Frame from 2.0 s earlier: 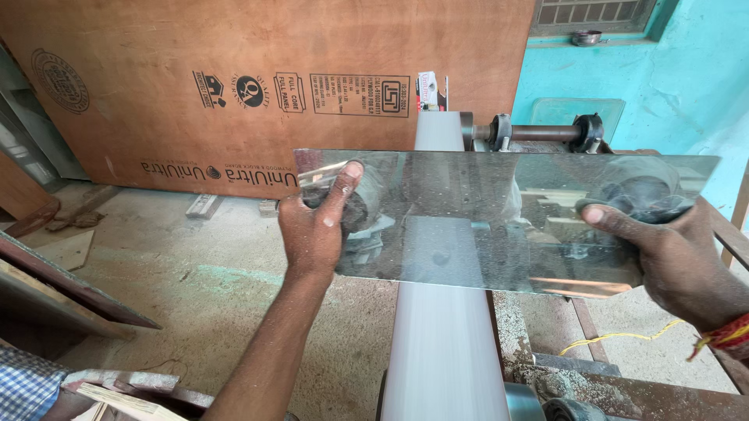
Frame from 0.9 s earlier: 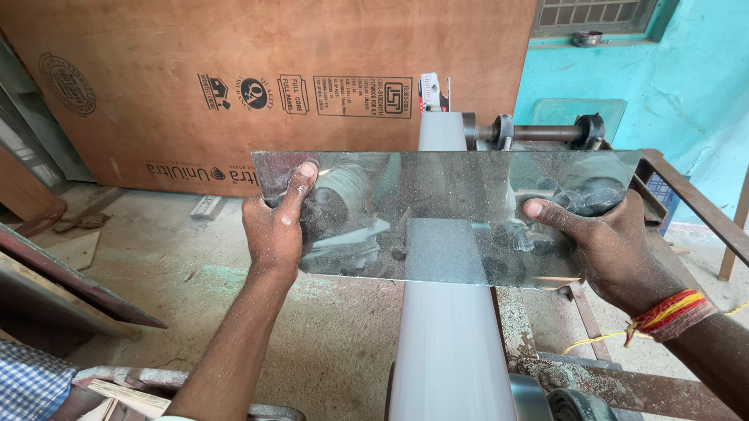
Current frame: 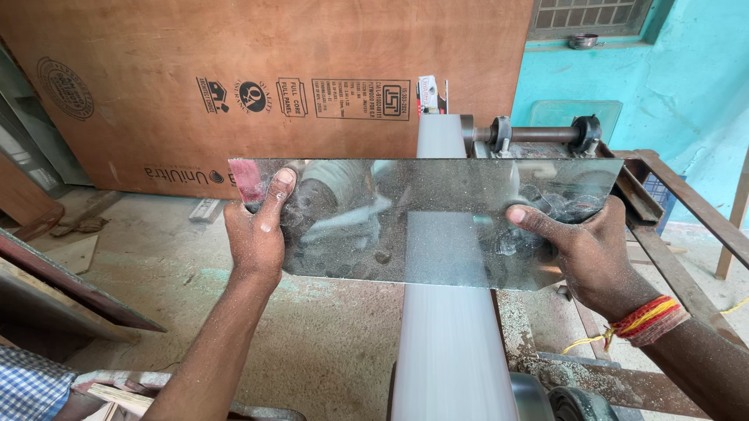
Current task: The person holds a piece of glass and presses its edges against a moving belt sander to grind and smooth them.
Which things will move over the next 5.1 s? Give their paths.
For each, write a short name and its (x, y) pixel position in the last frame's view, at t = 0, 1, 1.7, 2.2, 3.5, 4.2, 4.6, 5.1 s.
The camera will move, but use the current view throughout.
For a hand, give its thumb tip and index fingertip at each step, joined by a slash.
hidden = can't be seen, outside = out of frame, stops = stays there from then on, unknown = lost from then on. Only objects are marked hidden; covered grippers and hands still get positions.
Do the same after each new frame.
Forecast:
rectangular glass pane with clipped corners: (419, 222) (352, 224) (351, 223) (349, 223) (358, 224) stops
left hand: (287, 174)/(280, 178) (214, 175)/(208, 181) (215, 175)/(218, 177) (210, 176)/(215, 175) (220, 176)/(217, 186) (220, 173)/(209, 194) (223, 174)/(221, 183) (226, 170)/(231, 179)
right hand: (514, 218)/(523, 205) (443, 220)/(466, 211) (444, 215)/(475, 204) (440, 217)/(460, 205) (444, 217)/(457, 207) (444, 217)/(457, 209) (445, 216)/(460, 206) (446, 215)/(459, 214)

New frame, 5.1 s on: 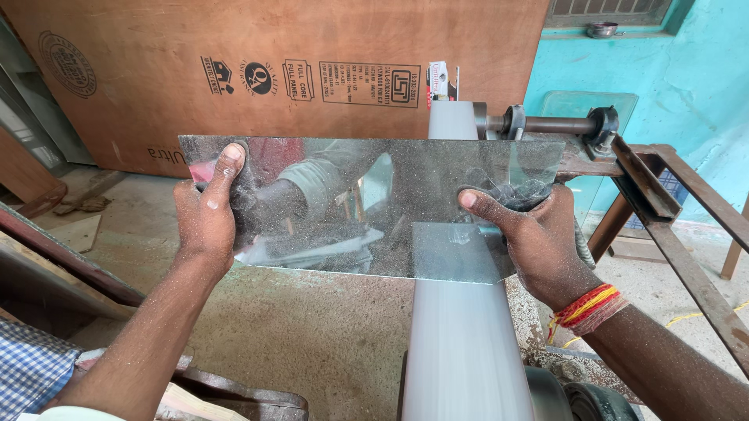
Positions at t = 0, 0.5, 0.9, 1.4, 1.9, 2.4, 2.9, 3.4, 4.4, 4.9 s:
left hand: (235, 150)/(239, 160) (235, 149)/(238, 156) (240, 148)/(239, 154) (229, 148)/(222, 155) (238, 148)/(245, 158) (242, 146)/(249, 157) (241, 145)/(243, 154) (241, 145)/(244, 153) (239, 139)/(227, 160) (240, 141)/(222, 158)
right hand: (463, 203)/(475, 203) (464, 201)/(476, 199) (469, 200)/(480, 196) (469, 202)/(494, 198) (468, 198)/(476, 194) (468, 198)/(474, 186) stops

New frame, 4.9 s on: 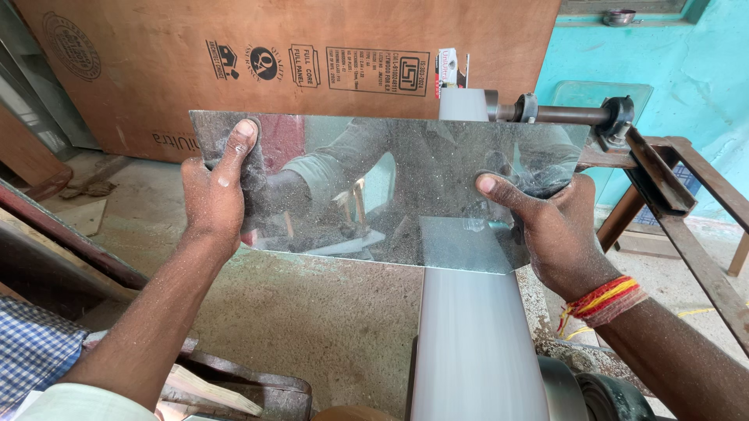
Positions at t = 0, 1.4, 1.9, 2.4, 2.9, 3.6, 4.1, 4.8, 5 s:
rectangular glass pane with clipped corners: (385, 193) (588, 220) (603, 226) (596, 228) (605, 229) (514, 217) (446, 218) (396, 215) (391, 214)
left hand: (247, 127)/(228, 144) (458, 159)/(420, 197) (481, 169)/(462, 198) (467, 170)/(447, 201) (474, 165)/(456, 201) (365, 157)/(355, 187) (293, 153)/(298, 163) (230, 148)/(217, 153) (221, 152)/(209, 158)
right hand: (482, 186)/(490, 176) (685, 220)/(671, 247) (720, 231)/(704, 249) (713, 230)/(700, 244) (716, 225)/(705, 230) (629, 204)/(645, 164) (563, 204)/(570, 184) (509, 212)/(521, 203) (507, 216)/(521, 202)

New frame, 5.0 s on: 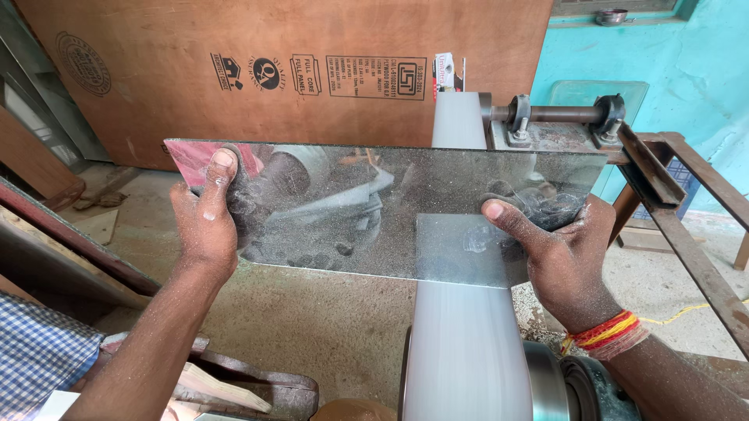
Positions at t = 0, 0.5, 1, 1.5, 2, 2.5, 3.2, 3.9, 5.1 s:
rectangular glass pane with clipped corners: (383, 213) (386, 212) (416, 211) (536, 219) (604, 232) (605, 230) (455, 223) (372, 176) (467, 158)
left hand: (222, 158)/(211, 164) (224, 152)/(212, 162) (271, 156)/(280, 180) (394, 168)/(379, 210) (466, 171)/(431, 225) (462, 176)/(437, 216) (305, 180)/(304, 222) (58, 67)/(209, 128) (462, 193)/(388, 104)
right hand: (491, 211)/(505, 198) (495, 209)/(506, 199) (533, 198)/(545, 198) (647, 202)/(656, 205) (684, 226)/(697, 233) (685, 229)/(698, 237) (575, 195)/(577, 180) (525, 176)/(521, 183) (559, 223)/(552, 271)

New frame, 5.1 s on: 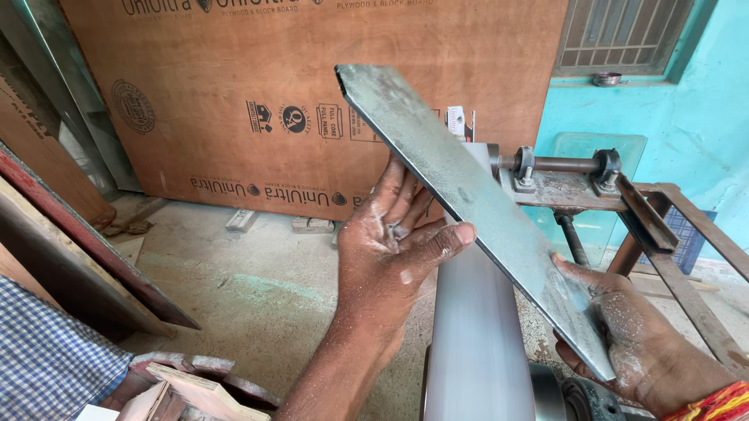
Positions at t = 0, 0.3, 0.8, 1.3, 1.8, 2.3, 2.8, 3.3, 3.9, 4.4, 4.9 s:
rectangular glass pane with clipped corners: (474, 199) (478, 164) (518, 86) (445, 91) (438, 94) (527, 102) (521, 121) (521, 128) (526, 132) (523, 138) (517, 137)
left hand: (468, 229)/(408, 154) (516, 253)/(484, 212) (492, 209)/(489, 200) (474, 219)/(462, 201) (454, 164)/(432, 164) (487, 186)/(474, 178) (455, 272)/(445, 253) (467, 204)/(458, 206) (480, 197)/(459, 207) (481, 201)/(463, 200) (473, 202)/(457, 199)
right hand: (560, 259)/(555, 304) (603, 213)/(567, 229) (605, 196)/(598, 196) (597, 170)/(582, 159) (564, 196)/(549, 189) (518, 210)/(534, 189) (510, 231)/(524, 213) (507, 235)/(522, 216) (504, 248)/(523, 215) (504, 252)/(522, 212) (500, 253)/(516, 221)

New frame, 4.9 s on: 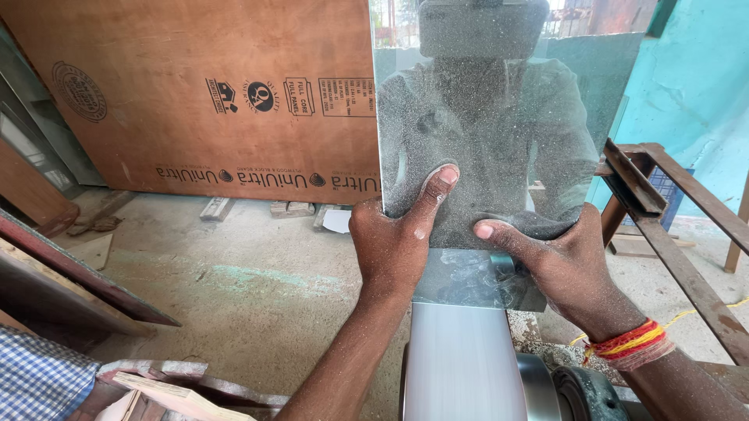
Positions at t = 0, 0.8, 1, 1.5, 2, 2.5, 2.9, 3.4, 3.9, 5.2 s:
rectangular glass pane with clipped corners: (497, 103) (495, 104) (495, 104) (495, 106) (497, 105) (490, 103) (470, 102) (447, 101) (445, 100) (438, 96)
left hand: (451, 179)/(435, 176) (452, 179)/(440, 174) (451, 181)/(438, 180) (451, 179)/(436, 179) (453, 180)/(441, 182) (448, 179)/(436, 184) (431, 181)/(420, 184) (412, 175)/(401, 177) (409, 175)/(399, 180) (406, 175)/(393, 191)
right hand: (483, 233)/(499, 197) (484, 234)/(498, 199) (483, 236)/(495, 203) (484, 234)/(494, 203) (489, 234)/(501, 202) (481, 234)/(488, 204) (467, 235)/(478, 207) (450, 235)/(459, 214) (447, 232)/(453, 215) (442, 229)/(449, 214)

